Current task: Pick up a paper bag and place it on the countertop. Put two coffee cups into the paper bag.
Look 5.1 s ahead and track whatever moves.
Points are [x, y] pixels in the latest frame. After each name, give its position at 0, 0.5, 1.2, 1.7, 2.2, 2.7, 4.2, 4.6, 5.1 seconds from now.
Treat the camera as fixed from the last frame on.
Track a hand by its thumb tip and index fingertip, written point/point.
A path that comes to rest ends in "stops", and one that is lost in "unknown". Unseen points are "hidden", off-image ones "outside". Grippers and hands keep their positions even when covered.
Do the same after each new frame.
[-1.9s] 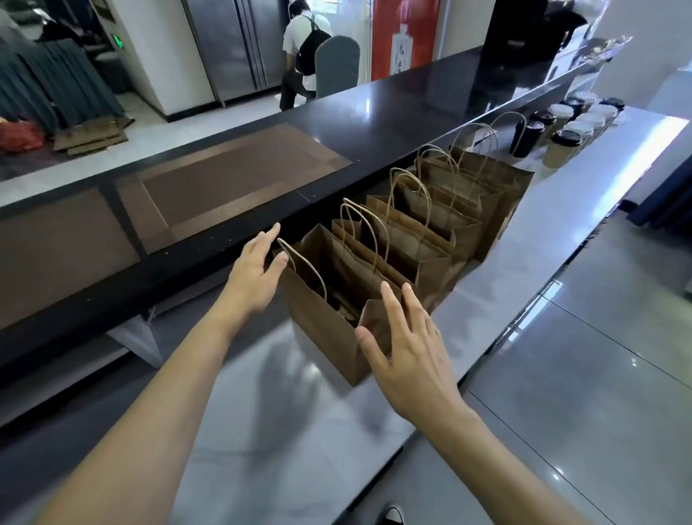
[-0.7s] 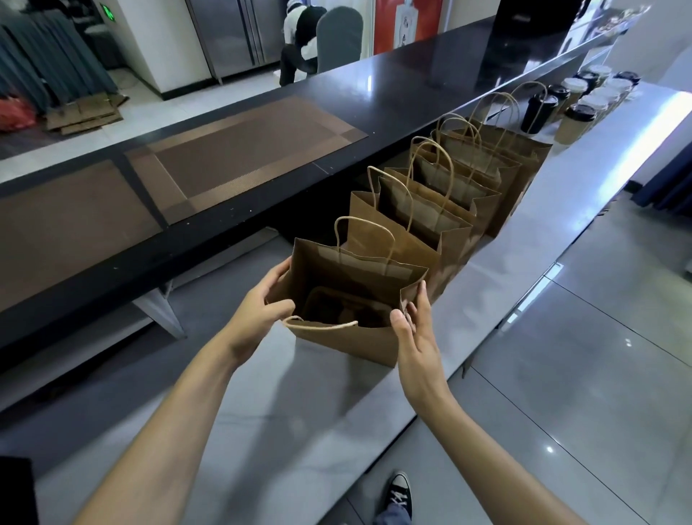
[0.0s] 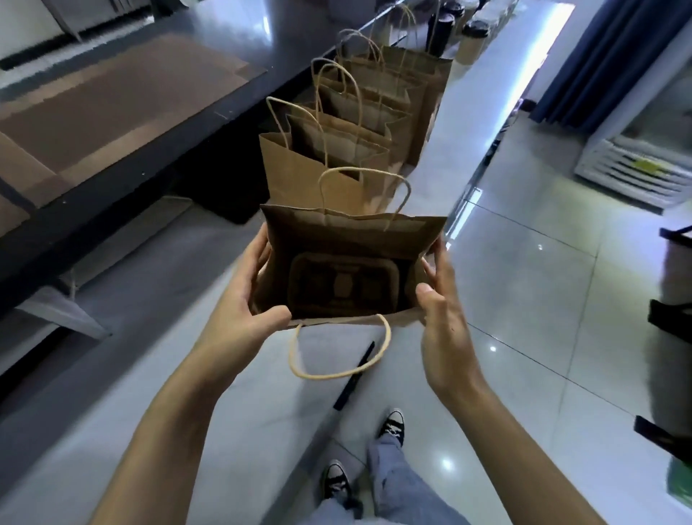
brown paper bag: [348, 268] [581, 283] [681, 229] [644, 128] [654, 79] [678, 34] outside outside outside
left hand: [297, 317]/[285, 222] [502, 319]/[503, 216] [607, 253]/[608, 176] [589, 153]/[586, 102] [616, 95]/[609, 49] [654, 47]/[632, 15] [560, 2]/outside outside outside
right hand: [427, 286]/[443, 233] [658, 310]/[676, 251] outside outside outside outside/[691, 30] outside outside outside

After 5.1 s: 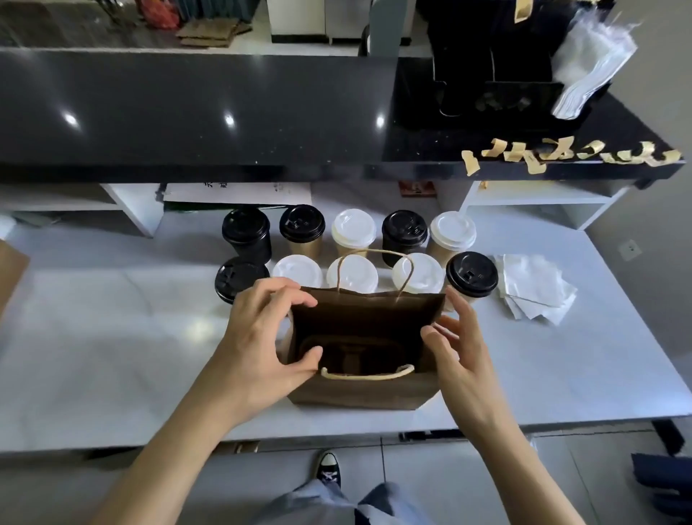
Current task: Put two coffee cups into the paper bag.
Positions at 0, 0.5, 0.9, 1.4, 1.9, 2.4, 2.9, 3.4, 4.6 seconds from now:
brown paper bag: [364, 346] [367, 340] [378, 335] [385, 333] [397, 330] [406, 325] [392, 329] stops
tan coffee cup with black lid: [469, 279] [469, 279] [469, 279] [463, 279] [495, 249] [534, 197] [398, 297] [353, 339] [345, 348]
left hand: [314, 353]/[314, 306] [326, 363]/[327, 300] [347, 365]/[336, 286] [362, 372]/[347, 284] [379, 372]/[359, 279] [389, 369]/[357, 262] [390, 377]/[348, 255] [389, 383]/[343, 258] [384, 383]/[345, 264]
right hand: [428, 325]/[445, 284] [434, 309]/[436, 281] [460, 282]/[474, 251] [452, 288]/[475, 252] [481, 253]/[512, 217] [569, 200]/[575, 128] [412, 344]/[387, 258] [364, 369]/[328, 303] [353, 370]/[318, 314]

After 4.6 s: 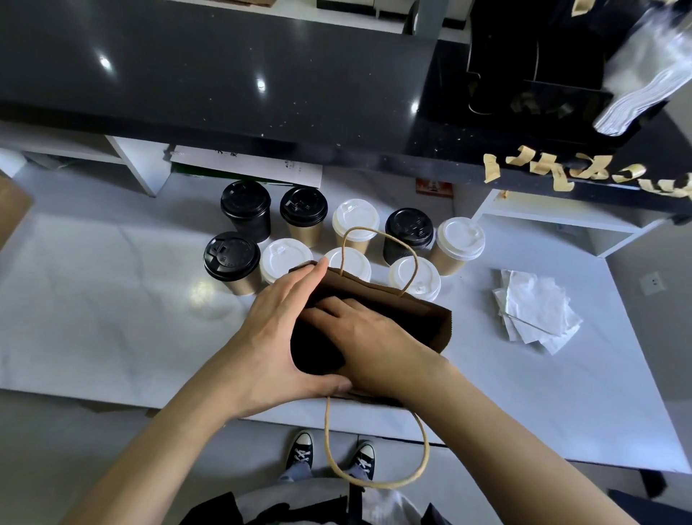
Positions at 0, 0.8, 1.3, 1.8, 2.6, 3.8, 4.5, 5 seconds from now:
brown paper bag: [368, 338] [378, 332] [380, 329] [380, 327] [377, 340] [364, 338] [369, 332] [374, 331]
tan coffee cup with white lid: [457, 245] [457, 245] [457, 245] [457, 246] [525, 224] [409, 310] [414, 322] [400, 338]
left hand: [347, 393]/[329, 261] [359, 377]/[337, 255] [358, 377]/[337, 257] [357, 375]/[338, 256] [351, 354]/[338, 279] [354, 381]/[337, 250] stops
right hand: [324, 370]/[297, 306] [473, 272]/[468, 270] [456, 256]/[475, 229] [439, 253]/[481, 222] [522, 233]/[575, 185] [414, 370]/[413, 260] [389, 359]/[414, 290] [398, 358]/[394, 299]

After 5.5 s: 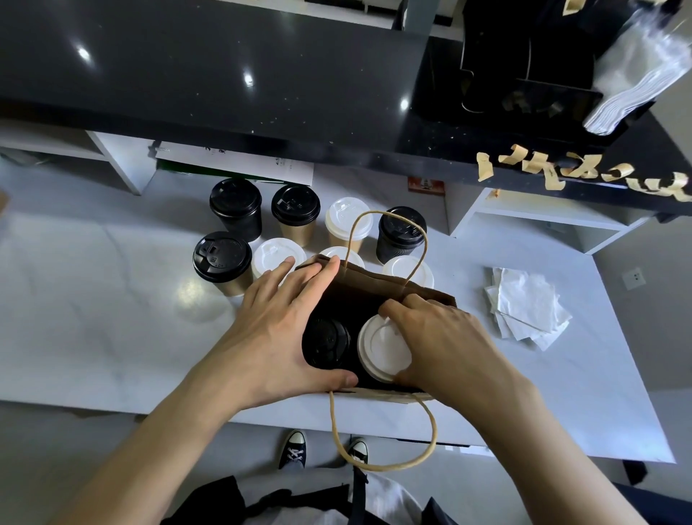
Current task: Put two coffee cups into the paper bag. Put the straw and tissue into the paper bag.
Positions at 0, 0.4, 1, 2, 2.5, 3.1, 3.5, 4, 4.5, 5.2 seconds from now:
brown paper bag: [368, 331] [367, 330] [369, 331] [364, 341] [370, 343] [436, 340] [486, 338] [525, 346] [537, 350] hidden
left hand: [356, 383]/[335, 253] [354, 385]/[333, 255] [352, 391]/[333, 260] [326, 355]/[331, 275] [327, 384]/[342, 279] [401, 391]/[400, 281] [451, 392]/[444, 283] [483, 370]/[478, 291] [490, 317]/[489, 277] [629, 100]/[649, 48]
right hand: [390, 354]/[378, 303] [396, 345]/[372, 303] [398, 333]/[378, 308] [434, 334]/[428, 313] [454, 334]/[448, 304] [507, 328]/[494, 298] [541, 324]/[525, 295] [579, 332]/[560, 303] [608, 289]/[598, 269] [642, 80]/[628, 69]

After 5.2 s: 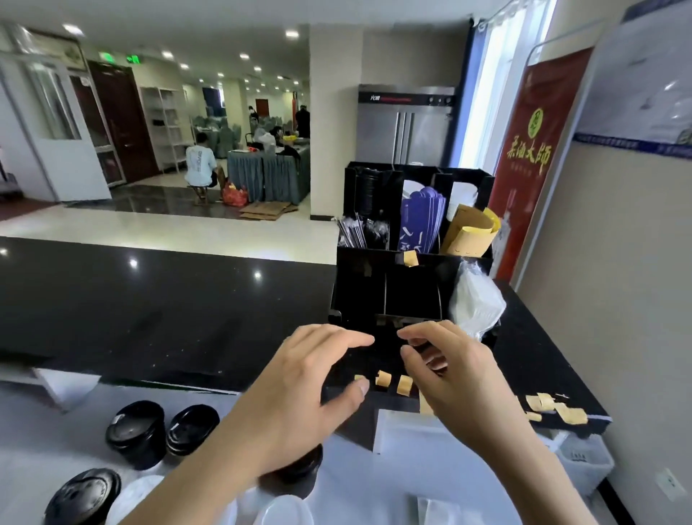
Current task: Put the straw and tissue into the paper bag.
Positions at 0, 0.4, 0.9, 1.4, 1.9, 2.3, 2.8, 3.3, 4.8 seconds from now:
wrapped black straws: hidden hidden hidden hidden [364, 221] [370, 225] [374, 230] [380, 202] [364, 358]
left hand: [366, 377]/[376, 335] [366, 288]/[367, 263] [345, 257]/[344, 235] [347, 254]/[350, 241] [342, 252]/[349, 242] [347, 254]/[353, 244] [350, 259]/[357, 250] [347, 250]/[353, 240] [337, 417]/[328, 414]
right hand: [406, 345]/[397, 335] [376, 272]/[373, 274] [364, 238]/[365, 238] [357, 237]/[359, 234] [367, 220]/[366, 215] [373, 230]/[372, 219] [370, 228]/[369, 228] [385, 182]/[384, 185] [358, 362]/[349, 358]

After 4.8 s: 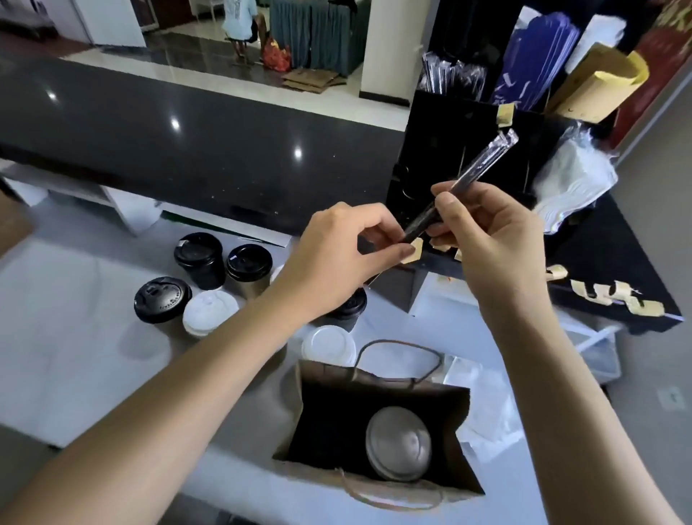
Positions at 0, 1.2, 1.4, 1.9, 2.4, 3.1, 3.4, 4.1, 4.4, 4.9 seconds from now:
wrapped black straws: [454, 193] [590, 395] [550, 422] [346, 399] hidden hidden hidden hidden hidden hidden
white tissue: [487, 403] [487, 403] [487, 403] [487, 403] [487, 403] [487, 403] [487, 403] [480, 416] stops
left hand: [412, 250]/[400, 247] [332, 446]/[344, 374] [334, 460]/[348, 363] [332, 474]/[352, 358] [331, 473]/[351, 358] [334, 474]/[352, 366] [334, 478]/[352, 366] [327, 469]/[344, 361] [327, 468]/[343, 361] [331, 466]/[349, 366]
right hand: [444, 198]/[434, 194] [684, 411]/[657, 403] [514, 418]/[525, 410] [368, 392]/[355, 380] [360, 400]/[355, 385] [506, 400]/[497, 406] [473, 425]/[472, 417] [499, 403]/[489, 402] [487, 419]/[486, 389] [486, 440]/[476, 404]

